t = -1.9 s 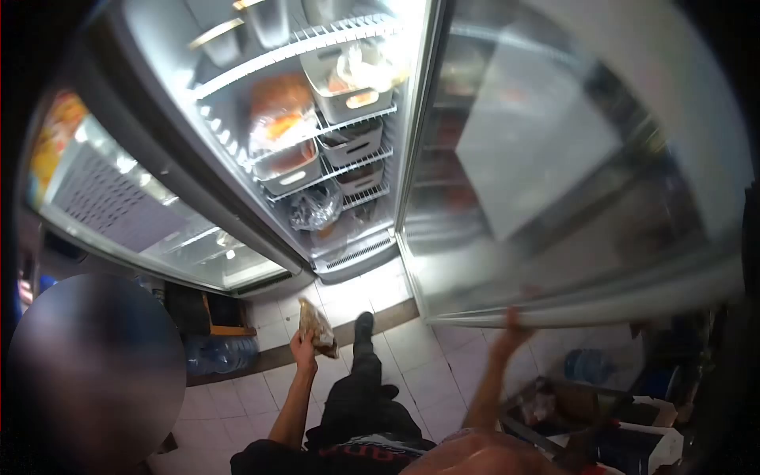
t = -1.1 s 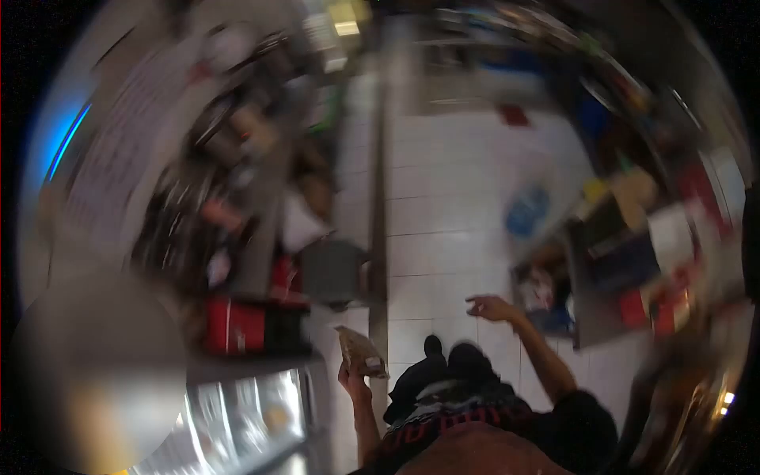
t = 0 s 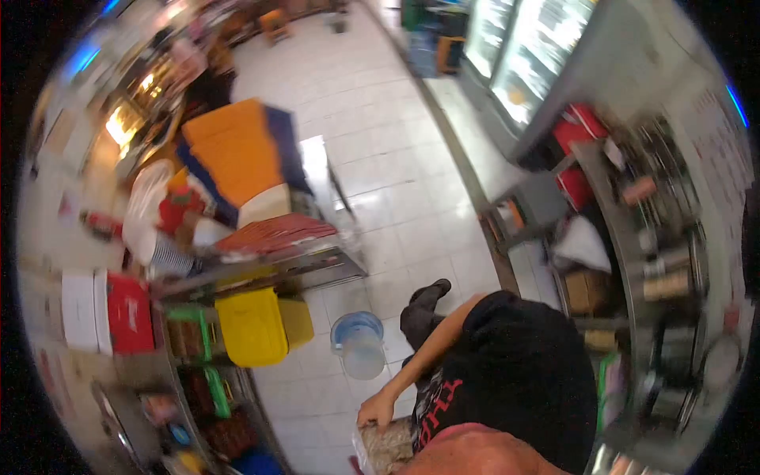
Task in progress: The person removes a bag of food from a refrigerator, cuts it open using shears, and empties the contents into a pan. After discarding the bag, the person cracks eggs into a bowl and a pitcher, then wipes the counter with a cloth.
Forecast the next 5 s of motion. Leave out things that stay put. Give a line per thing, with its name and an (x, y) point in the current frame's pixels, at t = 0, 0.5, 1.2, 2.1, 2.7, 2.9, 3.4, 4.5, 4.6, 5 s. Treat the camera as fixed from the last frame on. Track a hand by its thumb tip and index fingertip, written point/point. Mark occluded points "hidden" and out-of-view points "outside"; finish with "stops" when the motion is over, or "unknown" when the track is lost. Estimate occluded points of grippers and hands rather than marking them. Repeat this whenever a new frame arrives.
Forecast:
clear plastic bag of food: (385, 444) (385, 344) (449, 142) (475, 24) (455, 6) (453, 3) (486, 16) (503, 234) (471, 271) (500, 407)
glass refrigerator door: (540, 50) (540, 50) (540, 50) (562, 21) (565, 37) (570, 43) (531, 84) stops
left hand: (357, 410)/(352, 401) (383, 341)/(385, 328) (443, 109)/(444, 113) (464, 15)/(468, 19) (450, 1)/(453, 6) outside/(452, 4) (488, 9)/(491, 17) (524, 227)/(518, 234) (503, 273)/(496, 278) (526, 392)/(513, 413)
right hand: (378, 438)/(368, 432) (450, 302)/(438, 298) (554, 97)/(555, 98) (569, 57)/(579, 60) (574, 63)/(580, 64) (574, 67)/(580, 72) (506, 36)/(510, 38) (493, 216)/(488, 226) (457, 249)/(454, 260) (488, 392)/(473, 401)

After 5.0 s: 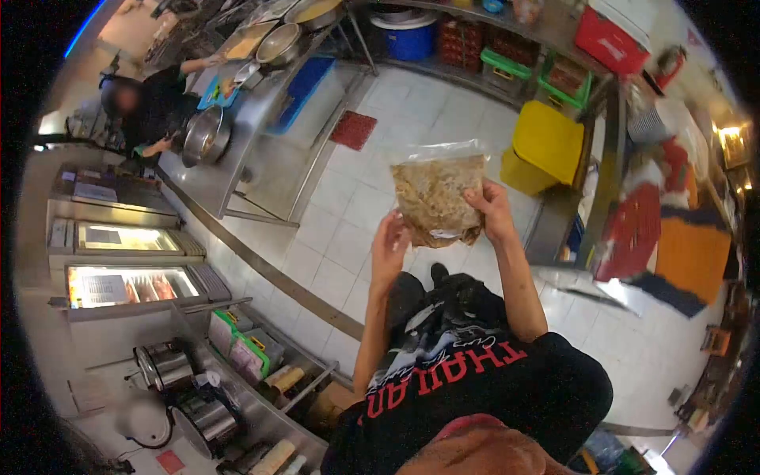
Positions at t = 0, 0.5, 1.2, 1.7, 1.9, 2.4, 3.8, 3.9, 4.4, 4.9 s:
clear plastic bag of food: (439, 196) (347, 83) (388, 17) outside outside outside outside outside outside outside
left hand: (407, 232)/(397, 213) (318, 71)/(323, 78) (387, 4)/(389, 5) outside outside outside outside outside outside outside
right hand: (466, 194)/(461, 186) (363, 86)/(367, 77) (393, 10)/(392, 7) outside outside outside outside outside outside outside

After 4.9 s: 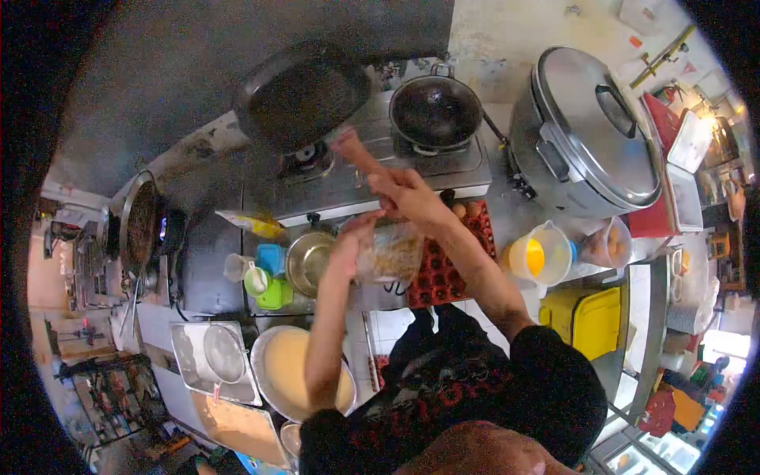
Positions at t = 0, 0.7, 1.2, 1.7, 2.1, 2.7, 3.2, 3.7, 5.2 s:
clear plastic bag of food: (387, 251) (429, 176) (346, 192) (316, 200) (319, 211) (322, 297) (322, 328) (332, 345) (339, 365)
square grill pan with wooden handle: (303, 95) (464, 59) (463, 54) (447, 99) (447, 116) (436, 115) stops
small round black wok: (436, 112) (427, 117) (336, 126) (296, 147) (295, 143) (296, 136) stops
left hand: (371, 221)/(378, 216) (422, 148)/(433, 151) (326, 176)/(335, 172) (290, 185)/(298, 181) (291, 187)/(306, 193) (286, 294)/(287, 281) (290, 329)/(289, 317) (305, 349)/(306, 341) (335, 374)/(328, 369)
right hand: (371, 179)/(375, 191) (514, 169)/(508, 175) (505, 156)/(504, 171) (471, 176)/(469, 188) (459, 189)/(455, 197) (454, 188)/(447, 196) (444, 202)/(451, 202) (354, 248)/(358, 244) (312, 303)/(301, 293)

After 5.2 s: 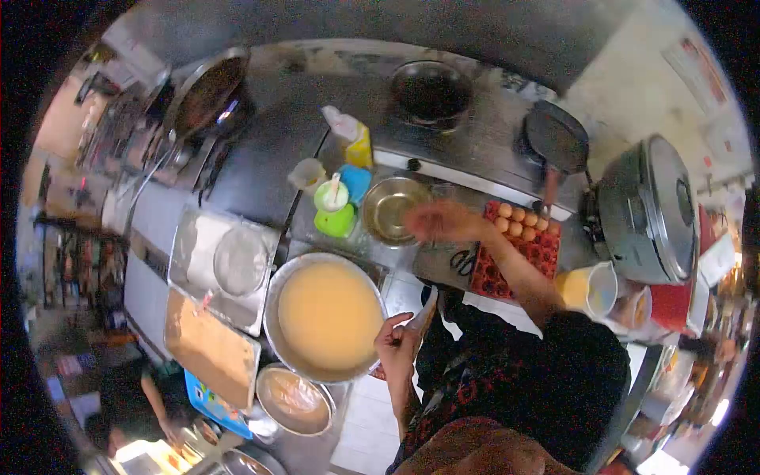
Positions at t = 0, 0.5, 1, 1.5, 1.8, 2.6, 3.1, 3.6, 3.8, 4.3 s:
clear plastic bag of food: (424, 313) (571, 352) (587, 449) (612, 432) (638, 407) (645, 387) (641, 381) (590, 355) (540, 373) (480, 407)
left hand: (415, 323)/(408, 315) (559, 351)/(555, 344) (587, 444)/(589, 445) (612, 425)/(614, 428) (638, 390)/(641, 390) (637, 378)/(642, 377) (629, 376)/(634, 374) (550, 349)/(556, 339) (506, 376)/(524, 343) (465, 423)/(454, 403)
right hand: (418, 238)/(407, 224) (580, 372)/(587, 362) (583, 457)/(592, 455) (602, 446)/(609, 444) (633, 428)/(639, 423) (651, 391)/(653, 389) (647, 386)/(649, 383) (626, 376)/(627, 374) (600, 388)/(598, 385) (470, 263)/(470, 257)

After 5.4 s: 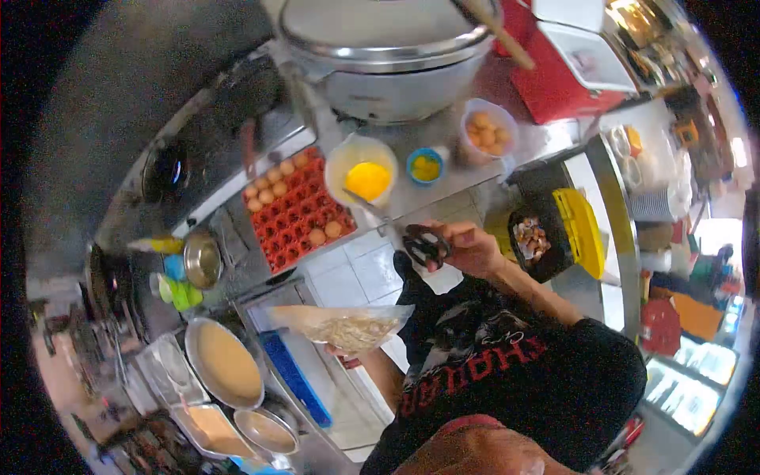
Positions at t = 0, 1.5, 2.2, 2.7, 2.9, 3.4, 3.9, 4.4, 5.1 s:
clear plastic bag of food: (344, 327) (675, 307) (676, 320) (668, 306) (653, 292) (660, 295) (657, 308) (622, 293) (632, 317)
black-handled kitchen shears: (404, 232) (649, 432) (662, 432) (667, 412) (672, 402) (677, 388) (674, 379) (669, 361) (663, 345)
left hand: (324, 349)/(321, 322) (656, 295)/(664, 260) (658, 315)/(667, 283) (645, 303)/(650, 279) (619, 288)/(623, 272) (626, 296)/(635, 277) (632, 293)/(629, 302) (584, 296)/(588, 288) (612, 322)/(627, 284)
right hand: (453, 251)/(436, 249) (627, 461)/(636, 447) (648, 466)/(647, 442) (660, 453)/(652, 419) (665, 443)/(656, 405) (677, 421)/(662, 391) (675, 415)/(660, 376) (661, 388)/(658, 377) (656, 371)/(648, 359)

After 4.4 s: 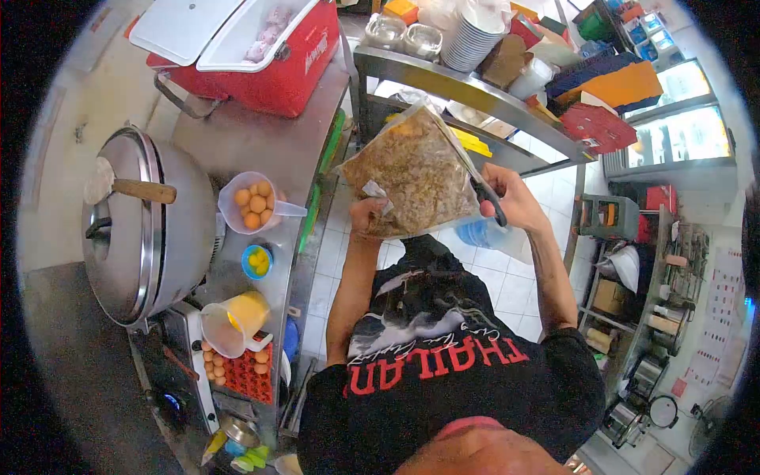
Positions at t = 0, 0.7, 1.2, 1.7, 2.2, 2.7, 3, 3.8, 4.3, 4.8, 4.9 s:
clear plastic bag of food: (411, 173) (412, 190) (412, 197) (404, 216) (419, 218) (332, 295) (298, 375) (236, 463) (142, 464) (131, 420) (132, 420)
black-handled kitchen shears: (477, 179) (465, 174) (453, 170) (427, 176) (430, 165) (406, 200) (329, 284) (218, 414) (211, 412) stops
left hand: (379, 208)/(381, 199) (384, 215)/(393, 175) (383, 220)/(393, 184) (377, 230)/(392, 211) (394, 219)/(410, 212) (309, 316)/(310, 290) (293, 394)/(280, 371) outside/(240, 471) (149, 464)/(148, 464) (133, 433)/(135, 427) (131, 433)/(133, 429)
right hand: (476, 207)/(487, 194) (463, 199)/(470, 189) (462, 187)/(452, 186) (436, 177)/(441, 197) (433, 163)/(446, 183) (399, 206)/(400, 205) (319, 283)/(326, 287) (212, 416)/(211, 414) (142, 456)/(134, 456) (128, 419)/(124, 416) (127, 415)/(124, 413)

